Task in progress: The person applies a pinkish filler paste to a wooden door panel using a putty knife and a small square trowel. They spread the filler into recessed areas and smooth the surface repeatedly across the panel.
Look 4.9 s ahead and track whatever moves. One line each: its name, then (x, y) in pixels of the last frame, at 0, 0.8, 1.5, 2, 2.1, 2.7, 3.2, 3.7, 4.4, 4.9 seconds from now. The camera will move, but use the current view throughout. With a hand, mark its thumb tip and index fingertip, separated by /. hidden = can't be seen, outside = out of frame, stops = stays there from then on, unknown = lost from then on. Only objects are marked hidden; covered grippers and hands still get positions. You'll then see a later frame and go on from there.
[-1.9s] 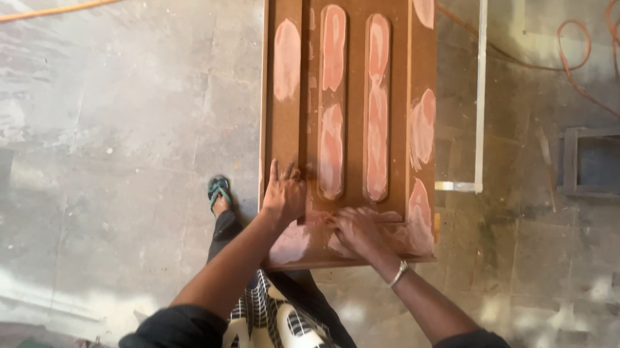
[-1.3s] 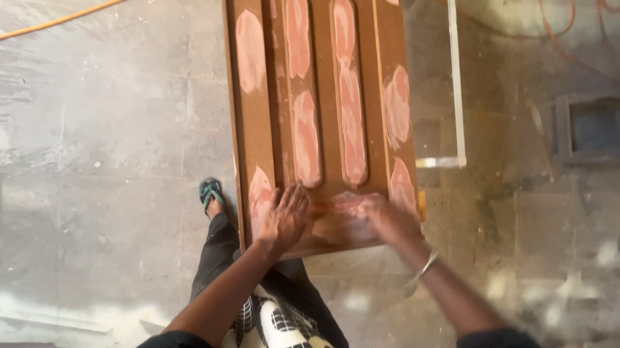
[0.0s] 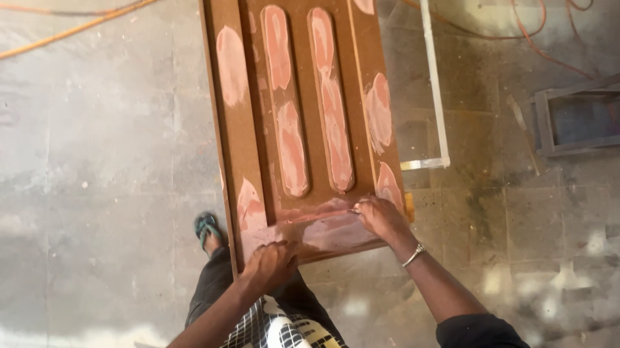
metal putty knife: (356, 208) (328, 207) (271, 191) (270, 198) (277, 219) (293, 324) (303, 295) (286, 182) (336, 149) (327, 170)
left hand: (295, 257)/(294, 249) (303, 220)/(311, 212) (257, 169)/(267, 175) (276, 174)/(283, 184) (284, 198)/(293, 205) (305, 290)/(322, 303) (305, 265)/(317, 276) (316, 162)/(321, 170) (352, 135)/(354, 150) (346, 160)/(351, 176)
right hand: (359, 213)/(359, 211) (347, 223)/(343, 211) (340, 228)/(357, 214) (290, 242)/(304, 224) (296, 253)/(308, 239) outside outside (282, 215)/(335, 193) (361, 231)/(369, 217) (338, 194)/(370, 173)

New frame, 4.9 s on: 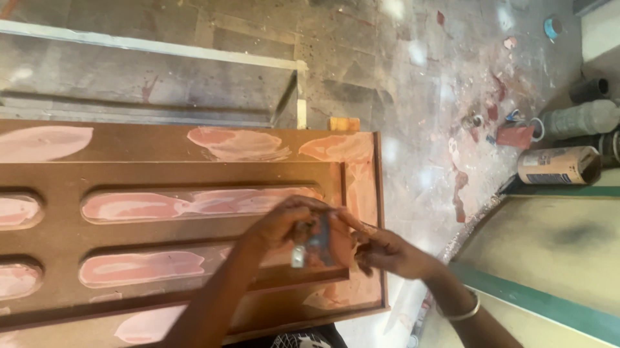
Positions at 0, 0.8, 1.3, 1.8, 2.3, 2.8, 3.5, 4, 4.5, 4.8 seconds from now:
metal putty knife: (322, 242) (279, 245) (276, 270) (278, 289) (285, 283) (292, 292) (264, 258) (262, 306) (281, 321) (321, 346)
left hand: (310, 218)/(328, 213) (266, 221)/(280, 219) (271, 247)/(280, 246) (278, 267)/(292, 266) (280, 262)/(294, 261) (297, 271)/(308, 276) (256, 236)/(269, 234) (262, 274)/(276, 273) (283, 293)/(298, 289) (322, 311)/(330, 314)
right hand: (361, 252)/(342, 211) (354, 296)/(348, 261) (316, 307)/(317, 275) (356, 301)/(348, 275) (357, 296)/(348, 277) (335, 335)/(330, 311) (315, 293)/(332, 280) (296, 329)/(299, 290) (324, 319)/(318, 272) (365, 327)/(353, 312)

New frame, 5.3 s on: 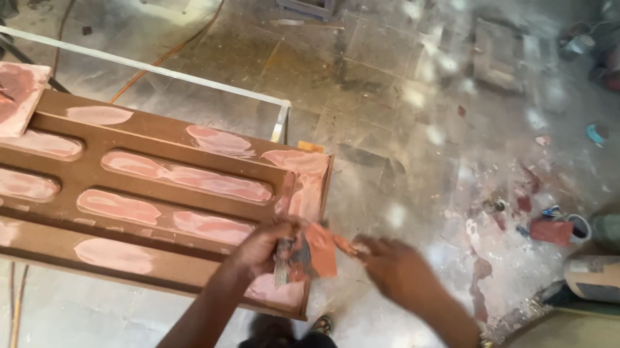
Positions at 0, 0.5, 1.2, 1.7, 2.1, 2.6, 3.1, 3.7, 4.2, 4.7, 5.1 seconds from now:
metal putty knife: (305, 254) (322, 178) (266, 114) (276, 160) (262, 161) (264, 168) (266, 168) (244, 160) (221, 162) (226, 157) (202, 164)
left hand: (296, 233)/(306, 229) (305, 168)/(310, 157) (289, 127)/(287, 127) (298, 185)/(289, 193) (309, 165)/(302, 175) (310, 149)/(307, 160) (308, 155)/(303, 169) (288, 139)/(282, 154) (260, 121)/(259, 141) (251, 119)/(251, 140) (247, 127)/(249, 148)
right hand: (362, 266)/(347, 245) (358, 171)/(338, 140) (278, 113)/(277, 123) (277, 149)/(270, 163) (259, 147)/(257, 162) (269, 159)/(263, 160) (266, 162)/(265, 166) (240, 147)/(240, 162) (220, 154)/(221, 160) (220, 151)/(222, 158) (201, 157)/(200, 161)

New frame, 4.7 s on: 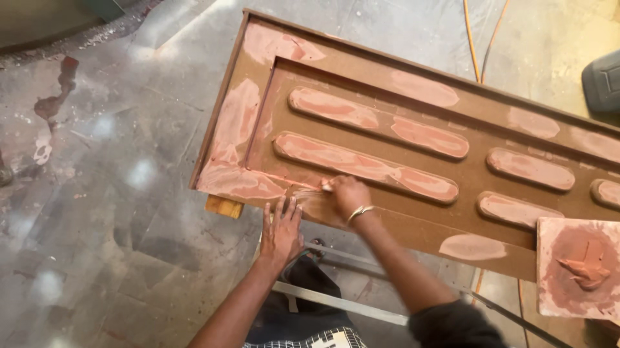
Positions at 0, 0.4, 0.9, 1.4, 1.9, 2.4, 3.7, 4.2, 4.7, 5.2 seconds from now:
metal putty knife: (328, 185) (355, 183) (354, 186) (372, 198) (363, 203) (586, 262) (581, 232) (414, 207) (406, 200) (437, 211)
square board with pink filler: (581, 268) (581, 268) (581, 268) (581, 268) (581, 268) (581, 268) (521, 175) (448, 117) stops
left hand: (298, 234)/(298, 205) (303, 224)/(302, 197) (309, 225)/(309, 196) (348, 240)/(348, 212) (347, 230)/(344, 219) (444, 271)/(448, 255) (489, 226)/(487, 216) (413, 163)/(412, 160) (397, 168)/(392, 167) (414, 265)/(412, 233)
right hand: (336, 191)/(333, 185) (356, 190)/(357, 187) (355, 195)/(360, 189) (369, 208)/(375, 203) (370, 200)/(372, 198) (575, 267)/(568, 257) (590, 236)/(582, 223) (428, 218)/(420, 207) (415, 211)/(410, 200) (447, 222)/(440, 209)

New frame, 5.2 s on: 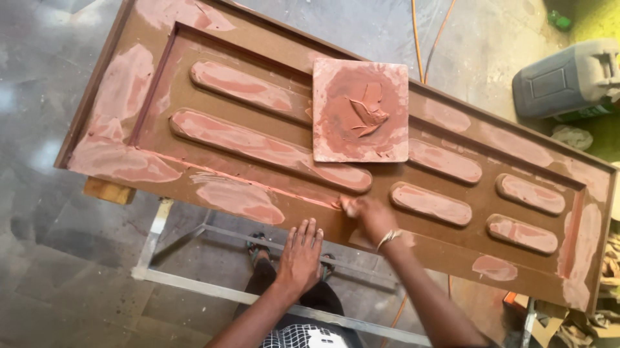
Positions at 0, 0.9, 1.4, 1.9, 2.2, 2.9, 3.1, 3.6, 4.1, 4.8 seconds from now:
metal putty knife: (346, 204) (369, 220) (356, 211) (407, 228) (388, 215) (424, 221) (406, 228) (387, 129) (365, 131) (441, 198)
left hand: (318, 259)/(317, 226) (322, 267)/(318, 227) (321, 256)/(319, 226) (362, 252)/(362, 223) (363, 260)/(361, 227) (392, 262)/(389, 231) (395, 262)/(393, 233) (366, 254)/(363, 222) (369, 253)/(365, 221) (387, 255)/(378, 226)
right hand: (355, 216)/(349, 202) (376, 221)/(372, 218) (366, 214)/(364, 209) (414, 230)/(413, 226) (395, 228)/(392, 218) (427, 228)/(427, 225) (414, 232)/(411, 223) (392, 146)/(386, 135) (373, 140)/(366, 127) (450, 202)/(434, 199)

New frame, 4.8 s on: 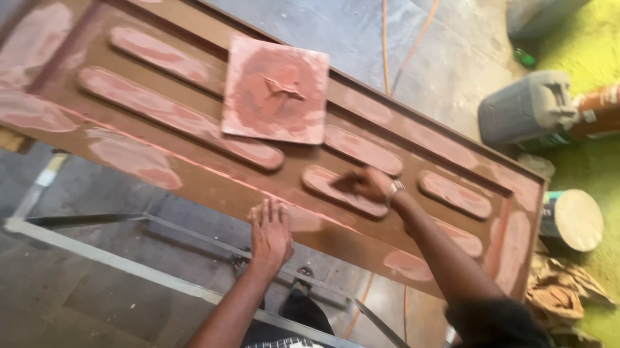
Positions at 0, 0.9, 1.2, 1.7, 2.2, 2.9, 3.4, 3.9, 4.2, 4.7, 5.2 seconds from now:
metal putty knife: (346, 183) (352, 227) (393, 233) (385, 231) (413, 250) (428, 246) (440, 250) (454, 259) (462, 280) (467, 270) (469, 249)
left hand: (288, 237)/(283, 207) (340, 276)/(341, 241) (338, 276)/(339, 242) (339, 274)/(340, 242) (385, 278)/(381, 249) (387, 279)/(377, 253) (384, 278)/(375, 252) (383, 282)/(378, 252) (423, 296)/(429, 273) (430, 303)/(434, 279) (413, 303)/(418, 278)
right hand: (353, 187)/(340, 184) (359, 237)/(355, 229) (399, 239)/(392, 234) (393, 247)/(388, 235) (420, 254)/(417, 249) (431, 256)/(434, 253) (446, 261)/(445, 257) (462, 264)/(461, 262) (476, 286)/(464, 280) (469, 279)/(461, 271) (473, 258)/(461, 249)

